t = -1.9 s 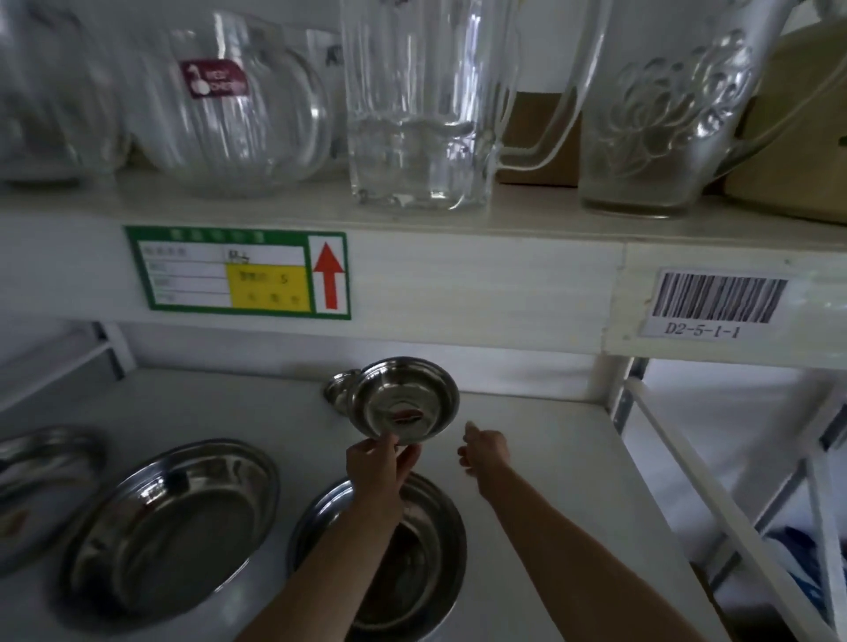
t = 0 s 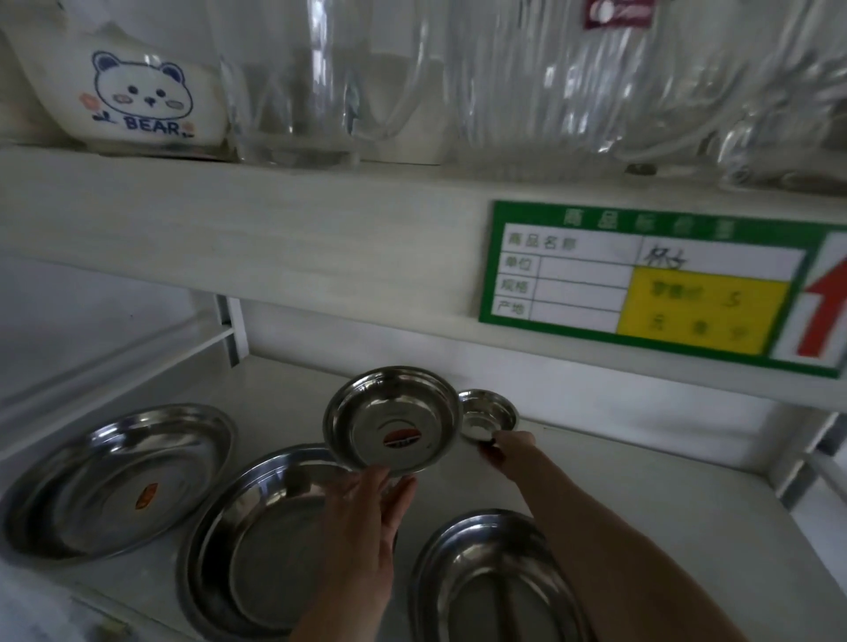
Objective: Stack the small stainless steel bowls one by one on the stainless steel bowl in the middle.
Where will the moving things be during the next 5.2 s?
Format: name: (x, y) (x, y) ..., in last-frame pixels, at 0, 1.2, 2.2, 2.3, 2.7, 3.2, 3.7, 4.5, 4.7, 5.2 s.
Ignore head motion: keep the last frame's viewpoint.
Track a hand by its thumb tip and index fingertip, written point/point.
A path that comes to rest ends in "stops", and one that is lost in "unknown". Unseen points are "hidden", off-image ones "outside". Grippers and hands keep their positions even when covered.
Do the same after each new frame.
small steel bowl with red sticker: (393, 421) (643, 515) outside outside outside outside outside stops
smallest steel bowl: (484, 416) (751, 539) outside outside outside outside outside stops
left hand: (391, 465)/(386, 455) (653, 594)/(644, 570) outside outside outside outside outside outside outside (263, 587)/(271, 581)
right hand: (486, 439)/(489, 436) (759, 589)/(755, 584) outside outside outside outside outside outside outside (404, 523)/(402, 535)

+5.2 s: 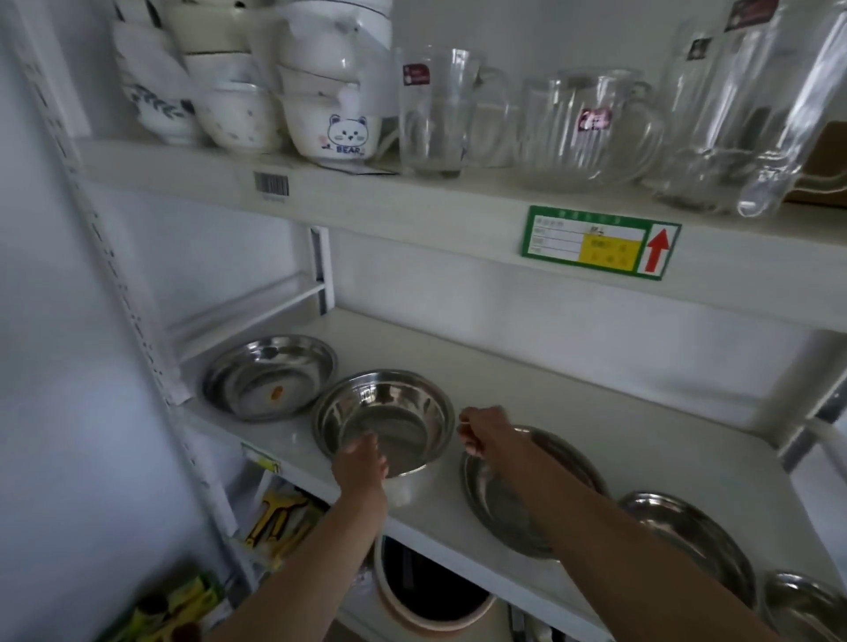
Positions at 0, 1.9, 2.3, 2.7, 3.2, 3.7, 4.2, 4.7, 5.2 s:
large deep steel bowl: (384, 422) (310, 348) (273, 360) (266, 374) (266, 375) (269, 375) (293, 381) (347, 394) (375, 412)
wide shallow steel basin with orange sticker: (270, 377) (270, 377) (270, 377) (270, 377) (270, 377) (268, 378) (291, 383) (344, 398) (371, 418)
left hand: (374, 436)/(378, 434) (237, 342)/(244, 343) (209, 360)/(207, 361) (201, 383)/(209, 382) (200, 381)/(202, 379) (205, 379)/(208, 385) (236, 378)/(235, 386) (292, 385)/(293, 386) (324, 391)/(323, 394)
right hand: (462, 417)/(462, 421) (371, 319)/(383, 325) (332, 340)/(338, 342) (329, 353)/(323, 361) (335, 351)/(330, 358) (328, 356)/(336, 360) (352, 370)/(357, 373) (412, 389)/(414, 391) (446, 422)/(446, 423)

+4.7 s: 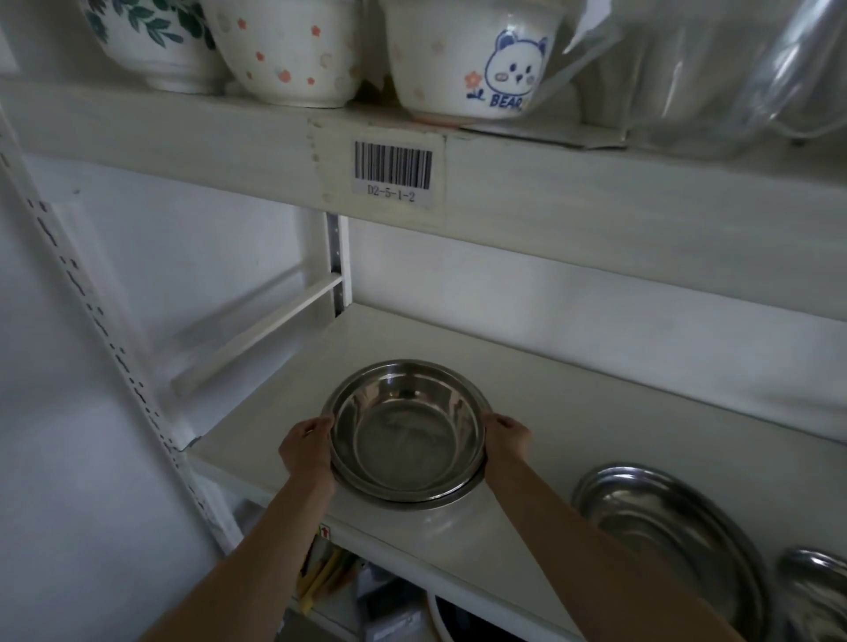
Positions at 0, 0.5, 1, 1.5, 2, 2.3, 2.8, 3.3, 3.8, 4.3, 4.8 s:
medium steel bowl: (675, 549) (675, 549) (675, 549) (675, 549) (675, 549) (671, 561) (677, 533) (584, 446) (460, 436) (448, 448) (450, 458)
large deep steel bowl: (406, 432) (450, 459) (449, 464) (458, 471) stops
wide shallow steel basin with orange sticker: (408, 441) (453, 472) (450, 477) (459, 480) stops
left hand: (331, 421)/(331, 421) (374, 427)/(373, 431) (367, 430)/(358, 421) (527, 456)/(535, 454) (610, 560)/(579, 551) (596, 567)/(595, 557) (609, 534)/(607, 518) (509, 449)/(504, 429) (388, 429)/(393, 419) (376, 442)/(374, 443) (377, 451)/(371, 438)
right hand: (481, 418)/(480, 418) (534, 462)/(528, 460) (535, 461)/(518, 466) (603, 443)/(597, 438) (768, 516)/(752, 528) (762, 548)/(775, 579) (760, 522)/(747, 520) (672, 432)/(663, 430) (540, 432)/(532, 429) (535, 438)/(527, 444) (535, 441)/(534, 441)

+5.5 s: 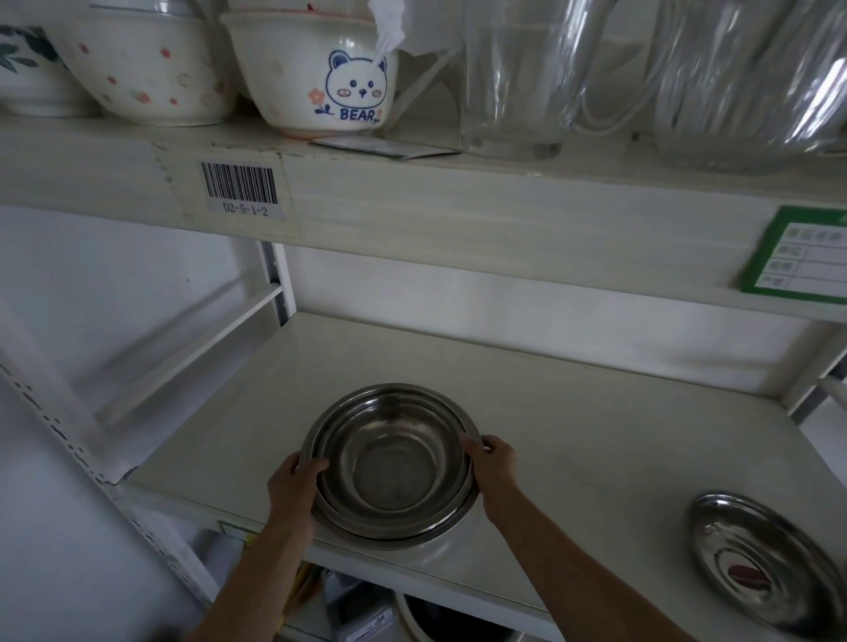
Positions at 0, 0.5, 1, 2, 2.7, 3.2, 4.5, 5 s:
small steel bowl with red sticker: (765, 563) (765, 563) (765, 563) (765, 563) (740, 557) (744, 555) (531, 430) (507, 456)
smallest steel bowl: outside outside outside outside outside outside (676, 442) (550, 421)
medium steel bowl: (393, 461) (447, 468) (502, 476) stops
large deep steel bowl: (393, 462) (448, 471) (503, 478) stops
wide shallow steel basin with orange sticker: (393, 471) (448, 481) (504, 488) stops
left hand: (328, 461)/(325, 454) (379, 464)/(377, 451) (433, 463)/(431, 452) (586, 445)/(582, 440) (714, 573)/(679, 565) (710, 569)/(696, 563) (500, 438)/(500, 434) (463, 455)/(461, 446)
right hand: (463, 437)/(462, 445) (520, 455)/(517, 463) (579, 472)/(575, 477) (680, 467)/(681, 473) outside outside (717, 472)/(705, 482) (590, 430)/(580, 441)

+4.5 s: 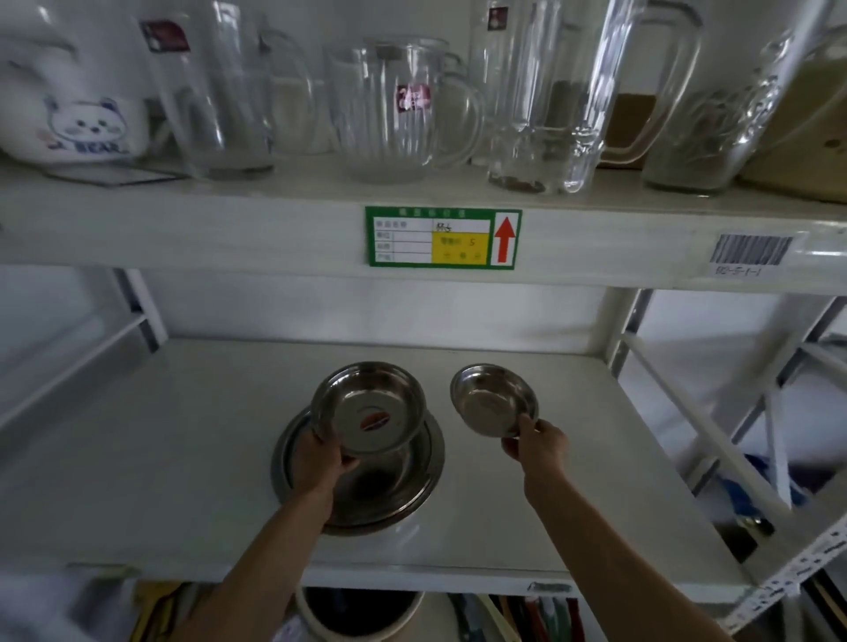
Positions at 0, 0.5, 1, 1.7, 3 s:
small steel bowl with red sticker: (369, 409) (355, 437) (360, 451) stops
smallest steel bowl: (494, 400) (396, 400) (370, 435) (360, 448) (360, 448)
left hand: (344, 421)/(347, 418) (319, 444)/(318, 437) (325, 455)/(317, 454) (309, 438)/(294, 426) (331, 448)/(286, 442)
right hand: (522, 417)/(512, 427) (427, 401)/(421, 413) (403, 425)/(403, 439) (393, 429)/(407, 430) (398, 438)/(436, 428)

